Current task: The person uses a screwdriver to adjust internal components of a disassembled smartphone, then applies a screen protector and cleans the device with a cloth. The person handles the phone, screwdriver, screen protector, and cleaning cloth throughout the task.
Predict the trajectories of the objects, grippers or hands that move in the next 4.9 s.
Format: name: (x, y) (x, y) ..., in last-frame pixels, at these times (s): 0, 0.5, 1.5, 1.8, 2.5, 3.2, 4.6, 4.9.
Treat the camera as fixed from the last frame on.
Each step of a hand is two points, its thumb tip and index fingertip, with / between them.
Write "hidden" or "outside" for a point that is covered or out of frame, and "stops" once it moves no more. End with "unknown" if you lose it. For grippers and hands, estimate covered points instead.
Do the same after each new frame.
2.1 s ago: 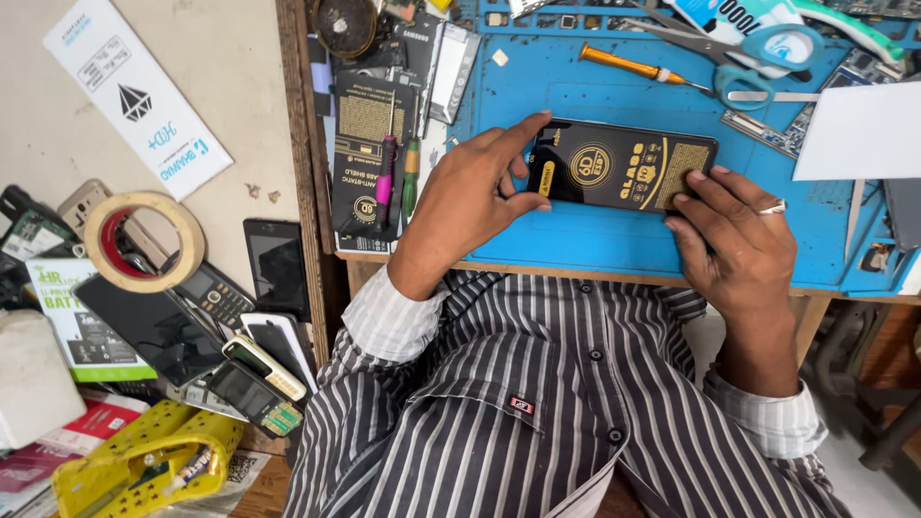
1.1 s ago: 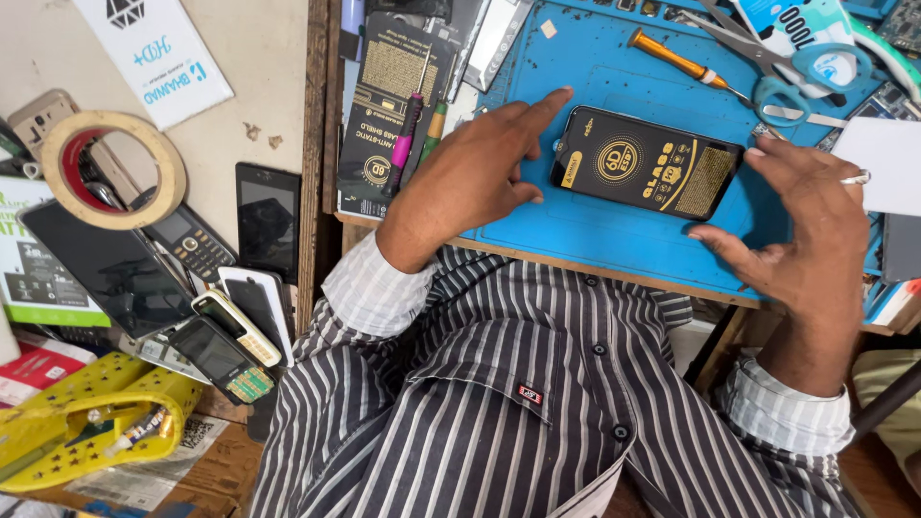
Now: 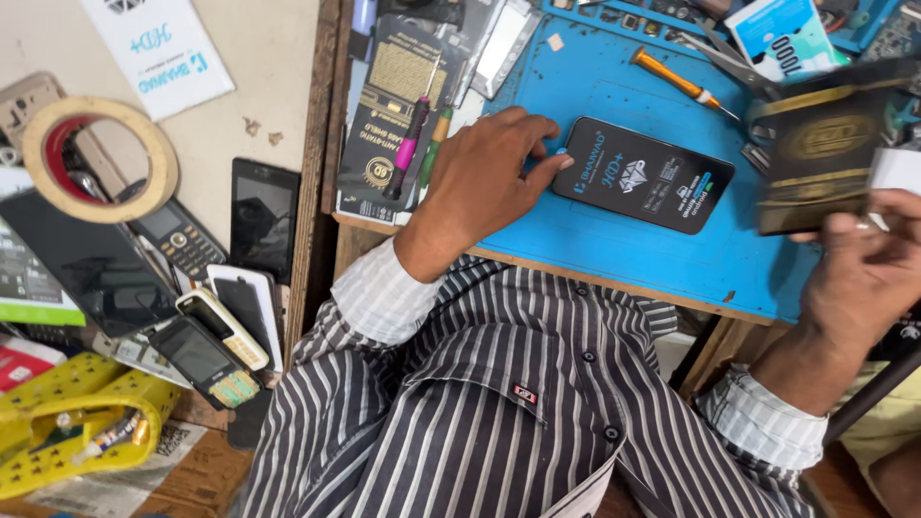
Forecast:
black and gold 6D screen protector sheet: (823, 148) outside outside stops
clear plastic film with HD+ print: (642, 174) (642, 174) (642, 174) (642, 174) (643, 179) (654, 179) (712, 186) (735, 196)
black Vivo smartphone: (642, 174) (642, 174) (648, 179) (645, 179) (648, 179) (657, 179) (682, 169) (692, 169)
left hand: (562, 163)/(554, 132) (576, 167)/(552, 151) (578, 159)/(558, 162) (579, 159)/(560, 163) (580, 161)/(561, 167) (602, 169)/(585, 173) (652, 193)/(637, 189) (671, 219)/(658, 210)
right hand: (835, 214)/(859, 195) (882, 222)/(915, 211) (648, 234)/(691, 151) (625, 230)/(668, 140) (628, 230)/(676, 137) (628, 228)/(673, 140) (645, 232)/(767, 119) (654, 236)/(775, 121)

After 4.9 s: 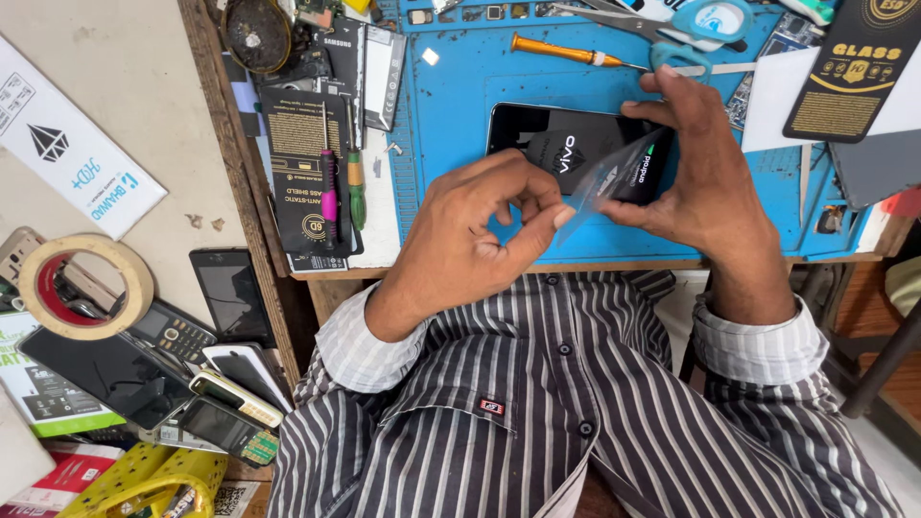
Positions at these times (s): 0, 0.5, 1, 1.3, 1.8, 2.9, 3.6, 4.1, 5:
black and gold 6D screen protector sheet: (852, 65) (852, 65) (852, 65) (852, 65) (852, 65) (831, 57) (854, 68) (881, 133) (540, 155)
clear plastic film with HD+ print: (616, 176) (618, 182) (614, 181) (605, 178) (620, 176) (694, 17) stops
left hand: (563, 214)/(550, 207) (570, 220)/(554, 210) (570, 209)/(561, 199) (566, 202)/(551, 193) (575, 208)/(559, 189) (486, 66)/(467, 23) (505, 212)/(516, 100) (506, 227)/(480, 110) (429, 167)/(418, 155)
right hand: (594, 213)/(657, 73) (616, 200)/(654, 124) (635, 190)/(643, 126) (656, 171)/(650, 131) (675, 148)/(683, 143) (831, 88)/outside (814, 93)/(816, 91) (909, 125)/(888, 102) (545, 211)/(546, 178)

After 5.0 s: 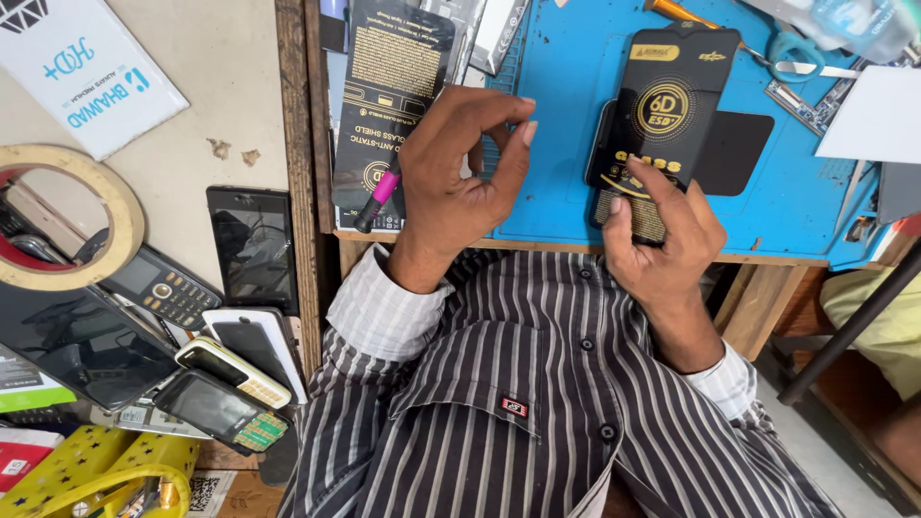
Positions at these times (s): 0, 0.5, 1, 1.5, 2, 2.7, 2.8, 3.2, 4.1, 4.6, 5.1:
black and gold 6D screen protector sheet: (663, 132) (657, 128) (768, 132) (806, 146) (879, 153) (790, 158) (787, 159) (808, 165) (694, 131) (645, 133) (642, 134)
black Vivo smartphone: (679, 148) (679, 148) (679, 148) (704, 144) (713, 140) (710, 149) (701, 151) (697, 153) (718, 143) stops
left hand: (527, 124)/(525, 108) (534, 124)/(531, 107) (539, 120)/(541, 101) (607, 213)/(648, 95) (611, 210)/(644, 89) (589, 205)/(626, 95) (585, 205)/(621, 92) (581, 206)/(620, 90) (534, 124)/(527, 109) (564, 168)/(578, 146) (559, 179)/(574, 155)
right hand: (620, 194)/(635, 159) (615, 195)/(634, 153) (715, 198)/(741, 162) (757, 210)/(780, 181) (804, 227)/(818, 204) (750, 219)/(761, 198) (753, 217)/(763, 195) (766, 222)/(778, 199) (657, 196)/(690, 155) (611, 197)/(643, 149) (609, 199)/(639, 151)

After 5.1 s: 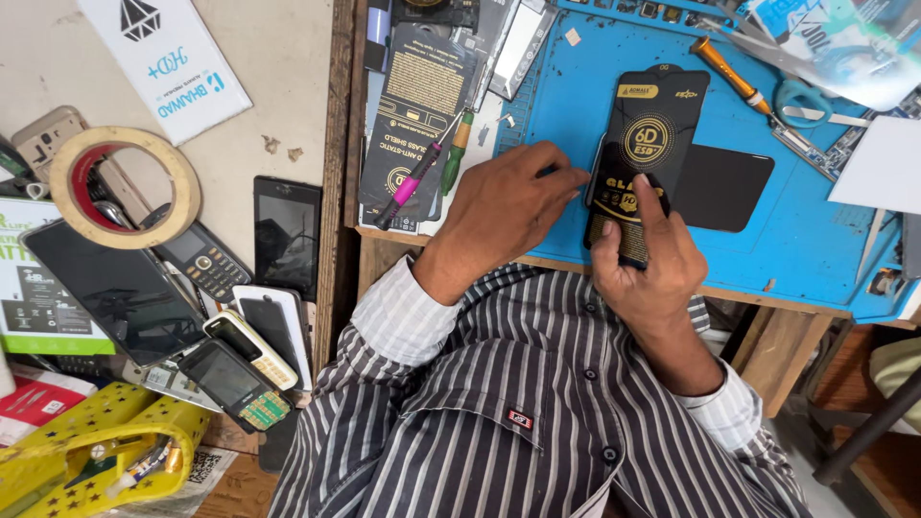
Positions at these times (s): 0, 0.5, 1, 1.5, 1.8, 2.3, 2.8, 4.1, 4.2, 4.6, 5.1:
black and gold 6D screen protector sheet: (645, 163) (713, 149) (785, 201) (696, 196) (638, 195) outside (764, 62) (726, 53) (729, 53) (731, 70) (731, 74)
left hand: (567, 199)/(582, 177) (582, 179)/(596, 160) (575, 200)/(587, 184) (616, 273)/(621, 241) (596, 217)/(585, 217) outside (629, 33)/(642, 20) (599, 37)/(612, 15) (602, 40)/(615, 19) (620, 66)/(630, 39) (619, 50)/(627, 38)
right hand: (614, 223)/(643, 179) (680, 219)/(719, 172) (762, 254)/(792, 215) (729, 278)/(731, 251) (688, 258)/(718, 157) outside (859, 77)/outside (801, 157)/outside (802, 158)/(859, 6) (811, 166)/(864, 16) (812, 167)/(870, 13)

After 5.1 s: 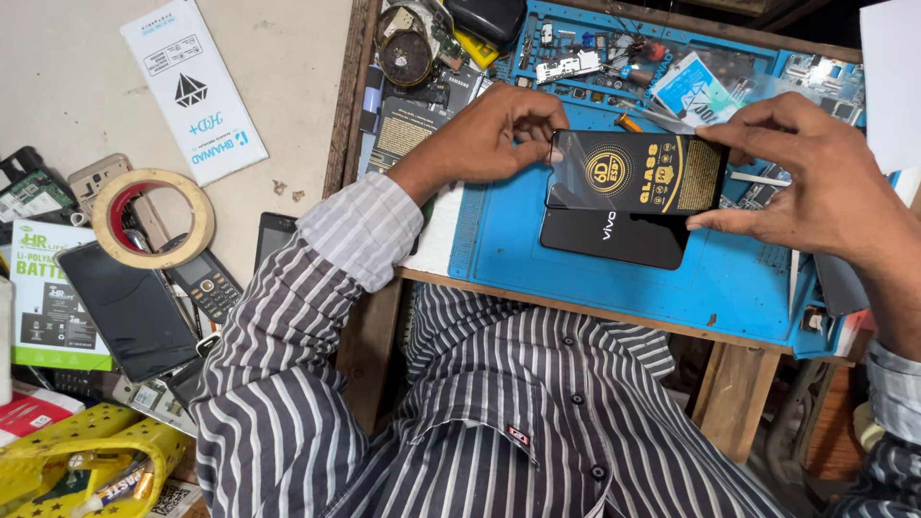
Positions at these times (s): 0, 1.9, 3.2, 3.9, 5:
black and gold 6D screen protector sheet: (636, 173) (634, 104) (618, 121) stops
left hand: (553, 154)/(556, 145) (578, 115)/(577, 61) (548, 267)/(567, 188) (547, 263)/(567, 188) (557, 265)/(575, 189)
right hand: (704, 236)/(712, 133) (677, 293)/(696, 214) (679, 301)/(692, 217) (678, 298)/(689, 213) (677, 300)/(690, 221)

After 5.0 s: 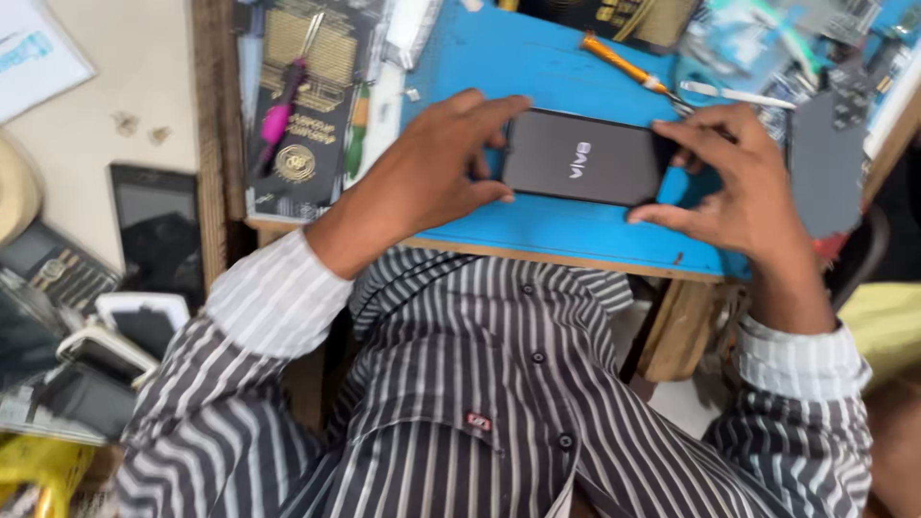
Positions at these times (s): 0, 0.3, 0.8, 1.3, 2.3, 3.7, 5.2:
right hand: (638, 224)/(663, 131) (638, 225)/(659, 130) (639, 228)/(651, 132) (646, 220)/(654, 134) (647, 220)/(659, 132) (643, 216)/(677, 116) (639, 213)/(670, 119)

